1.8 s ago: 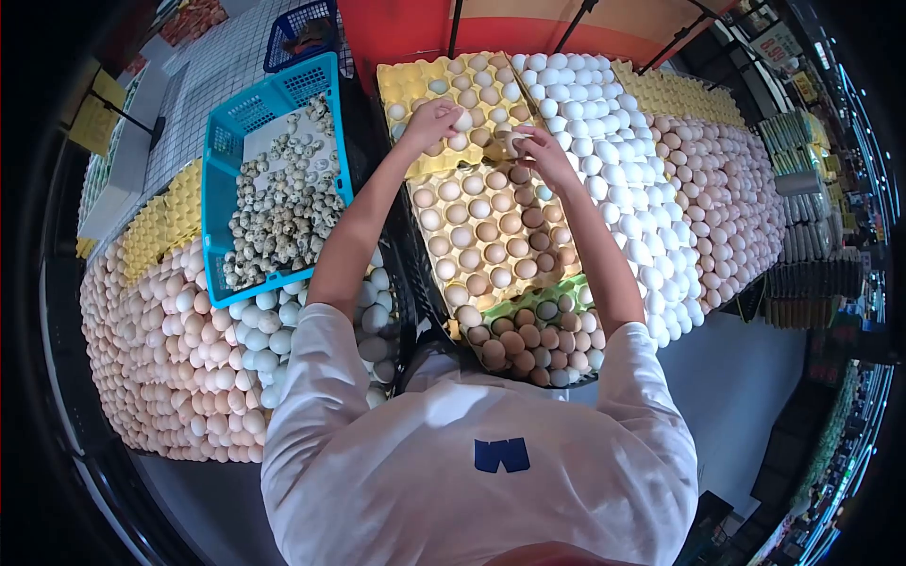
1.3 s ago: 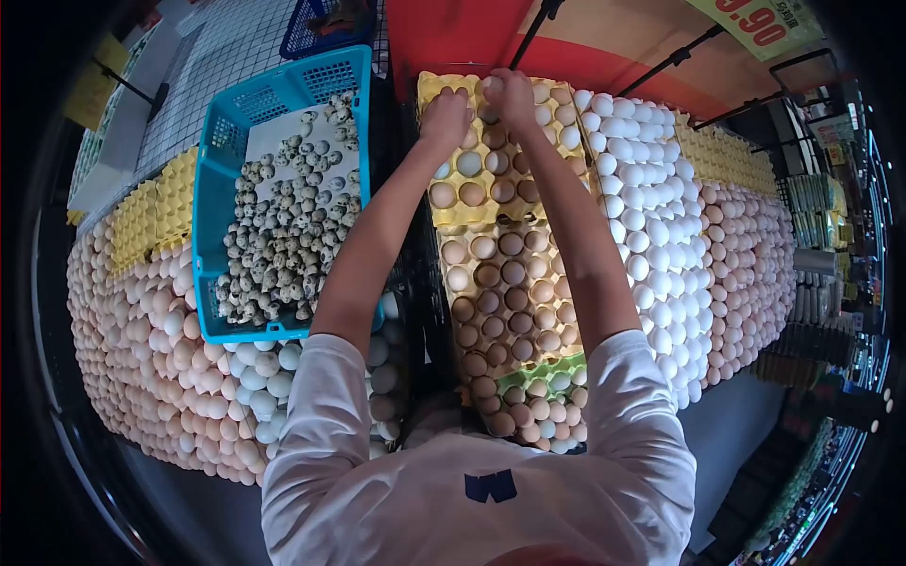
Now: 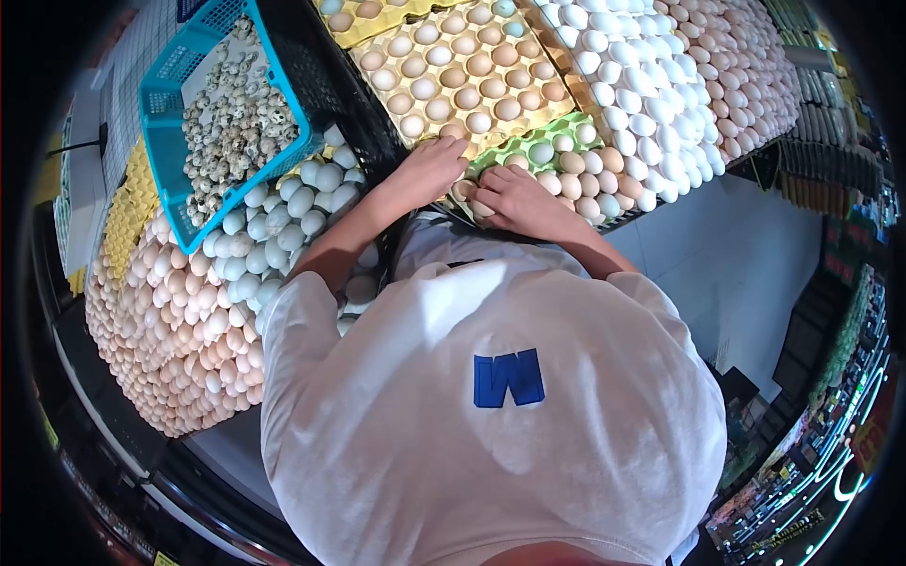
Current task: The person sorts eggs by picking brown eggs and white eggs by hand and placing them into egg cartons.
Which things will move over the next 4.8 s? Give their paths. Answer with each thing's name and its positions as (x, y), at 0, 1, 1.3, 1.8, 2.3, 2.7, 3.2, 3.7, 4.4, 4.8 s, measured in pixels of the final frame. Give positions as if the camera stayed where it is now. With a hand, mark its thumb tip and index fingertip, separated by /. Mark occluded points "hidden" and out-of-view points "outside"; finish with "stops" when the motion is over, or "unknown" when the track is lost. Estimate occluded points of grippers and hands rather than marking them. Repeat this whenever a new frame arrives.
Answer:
cream egg: (397, 82) outside hidden hidden hidden hidden hidden hidden hidden hidden
pale beige egg: (483, 205) outside outside hidden hidden hidden hidden hidden hidden hidden
light brown egg: hidden (503, 193) (503, 193) (503, 193) (506, 194) (364, 9) outside outside hidden hidden
left hand: (449, 180)/(456, 167) outside outside (422, 56)/(425, 47) (501, 206)/(512, 186) (377, 19)/outside outside outside (517, 194)/(531, 178) (517, 196)/(530, 179)
right hand: (492, 218)/(469, 193) outside outside (497, 84)/(492, 79) (596, 158)/(591, 152) (592, 170)/(586, 163) (595, 187)/(592, 179) (615, 183)/(614, 175) (571, 175)/(572, 156) (562, 165)/(563, 146)

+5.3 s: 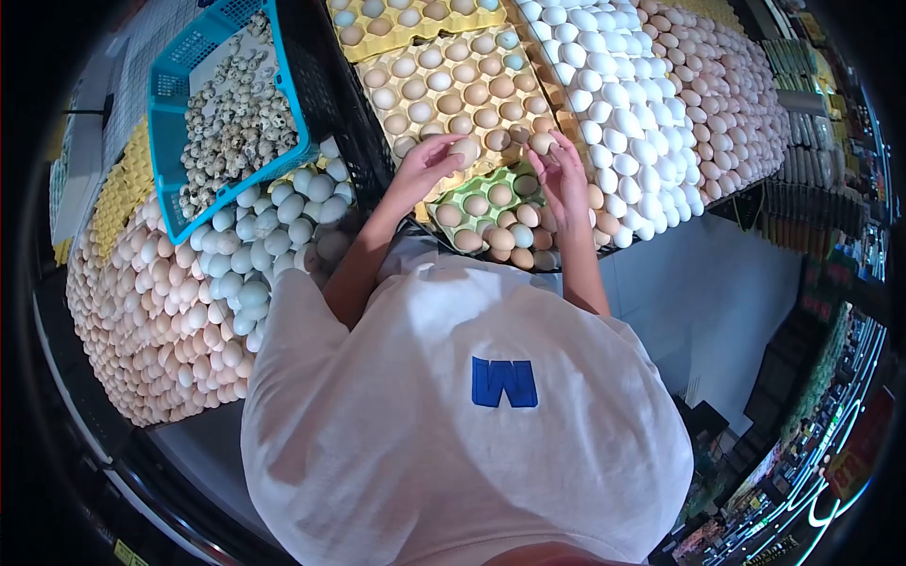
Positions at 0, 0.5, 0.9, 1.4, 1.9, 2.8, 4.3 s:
cream egg: (464, 150) (464, 158) (505, 165) (533, 148) hidden hidden hidden
speckled beige egg: (542, 143) (572, 150) (564, 147) stops
left hand: (462, 159)/(466, 136) (470, 167)/(468, 149) (512, 177)/(505, 156) (537, 153)/(530, 143) (563, 189)/(565, 176) (502, 171)/(494, 154) (492, 183)/(486, 160)
right hand: (552, 146)/(551, 131) (576, 153)/(578, 139) (555, 149)/(565, 137) (586, 166)/(589, 160) (592, 206)/(595, 192) (536, 180)/(543, 155) (603, 229)/(612, 210)

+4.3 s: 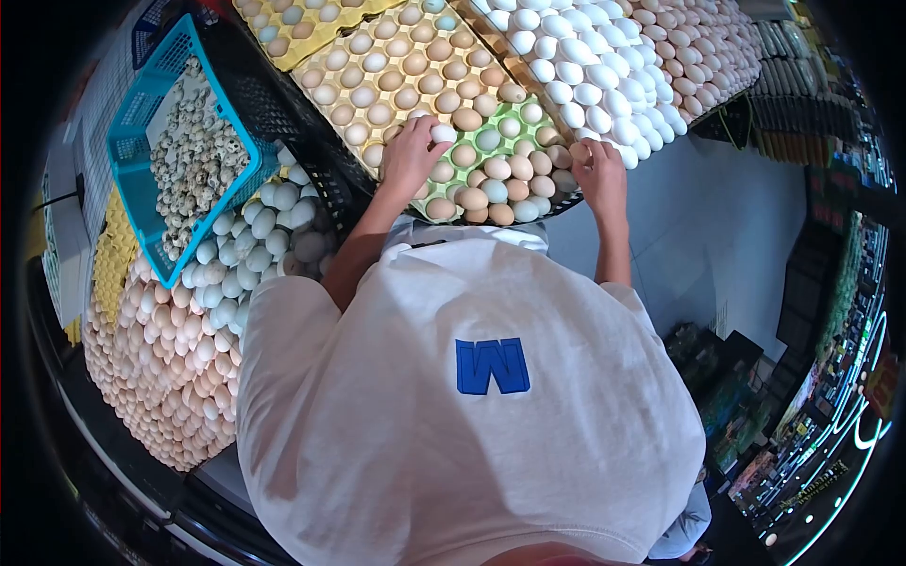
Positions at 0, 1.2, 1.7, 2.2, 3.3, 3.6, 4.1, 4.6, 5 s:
off-white egg: hidden hidden (541, 135) (514, 122) (521, 77) (512, 71) (370, 32) (293, 62) (298, 62)
cream egg: (497, 168) (497, 168) (495, 169) (447, 147) (400, 170) hidden hidden hidden hidden
left hand: (449, 145)/(437, 125) (409, 157)/(410, 145) (491, 170)/(496, 153) (456, 145)/(453, 142) (395, 161)/(387, 165) (389, 158)/(386, 160) stops
right hand: (579, 165)/(583, 143) (555, 155)/(557, 142) (541, 147)/(542, 121) (513, 127)/(514, 109) (518, 85)/(524, 64) (502, 78)/(509, 58) (362, 39)/(367, 23) (286, 75)/(291, 54) (330, 64)/(327, 52)

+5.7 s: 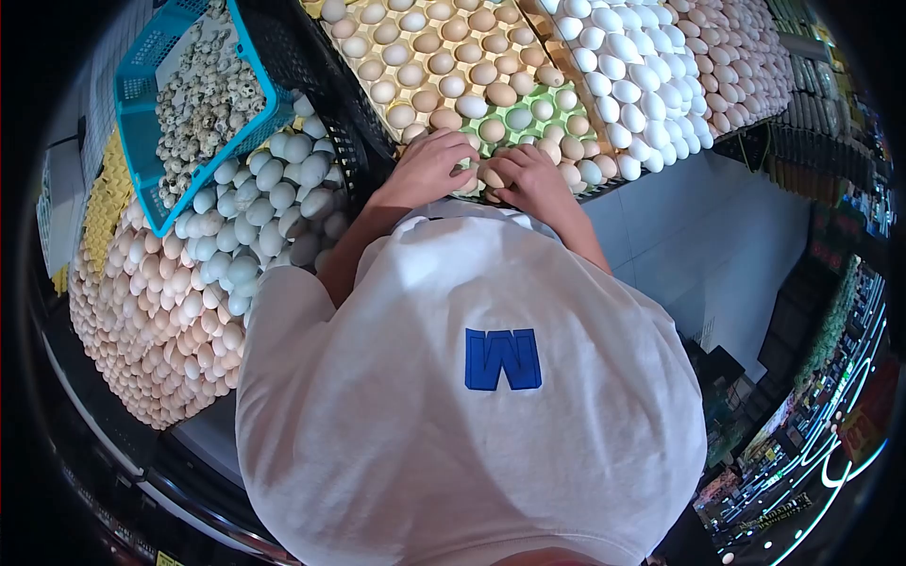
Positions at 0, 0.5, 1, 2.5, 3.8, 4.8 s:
tan egg: (495, 176) (497, 176) (372, 0) outside hidden hidden
pale blue egg: hidden (518, 173) (463, 32) outside stops
beige egg: hidden hidden hidden (527, 144) outside outside
left hand: (469, 175)/(472, 160) (494, 190)/(501, 167) outside (522, 153)/(531, 144) outside (438, 12)/outside
right hand: (499, 191)/(492, 166) (517, 186)/(513, 161) (457, 42)/(451, 18) (571, 153)/(571, 141) outside (606, 81)/(606, 76)

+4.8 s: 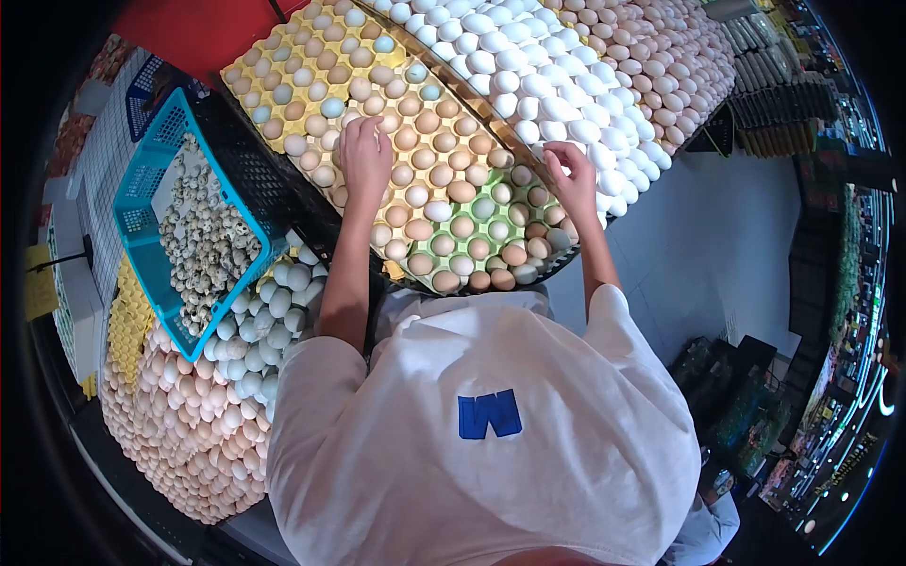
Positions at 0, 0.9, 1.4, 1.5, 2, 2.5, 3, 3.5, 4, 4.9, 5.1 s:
pinkish white egg: hidden (542, 248) (502, 187) (465, 166) (384, 189) (370, 201) (376, 224) (387, 227) stops
pale blue egg: (558, 238) (549, 211) (544, 196) (511, 160) (399, 60) stops
left hand: (384, 132)/(380, 119) (541, 259)/(545, 240) (504, 188)/(497, 176) (468, 164)/(462, 154) (379, 187)/(378, 177) (366, 201)/(360, 191) (374, 218)/(373, 211) (387, 227)/(381, 219) (378, 234)/(373, 226) (389, 237)/(382, 225) (380, 234)/(374, 224)
right hand: (547, 153)/(546, 147) (561, 254)/(555, 234) (538, 208)/(541, 184) (509, 169)/(508, 148) (397, 70)/(404, 50) (415, 70)/(423, 57) (561, 199)/(563, 191) (571, 237)/(571, 222) (571, 240)/(575, 222) (566, 248)/(576, 229) (547, 235)/(557, 214)

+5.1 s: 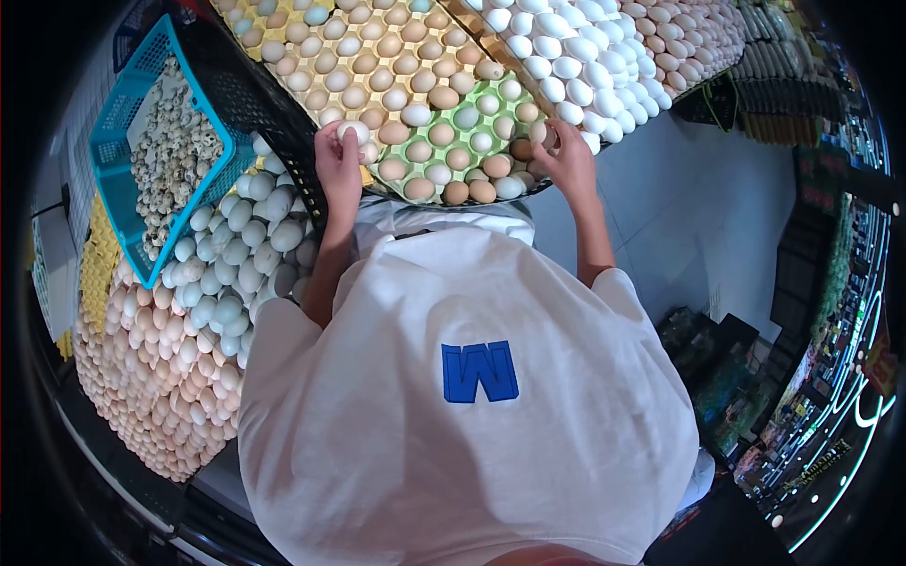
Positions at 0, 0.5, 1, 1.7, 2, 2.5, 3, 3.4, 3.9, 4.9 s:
pinkish white egg: (354, 133) (356, 132) (358, 128) (470, 29) stops
beige egg: (542, 133) (505, 63) (485, 48) stops
light brown egg: (497, 166) (497, 166) (497, 166) (497, 166) (497, 166) (497, 166) (497, 167) (463, 47) (457, 12) (458, 11)
pale blue-white egg: (508, 187) (508, 187) (508, 187) (508, 187) (508, 187) (508, 187) (508, 186) (507, 186) (516, 169) (500, 70)
left hand: (349, 131)/(345, 123) (357, 134)/(342, 122) (358, 129)/(345, 118) (480, 32)/(476, 16) (472, 37)/(472, 18) (474, 36)/(477, 23) (489, 174)/(509, 167) (471, 59)/(469, 32) (459, 22)/(460, 1) (457, 19)/(467, 3)
right hand: (535, 146)/(547, 126) (503, 72)/(506, 51) (488, 55)/(486, 36) (499, 56)/(502, 41) (498, 52)/(502, 43) (560, 118)/(565, 109) (510, 192)/(512, 174) (507, 198)/(508, 177) (516, 181)/(518, 162) (506, 65)/(498, 56)

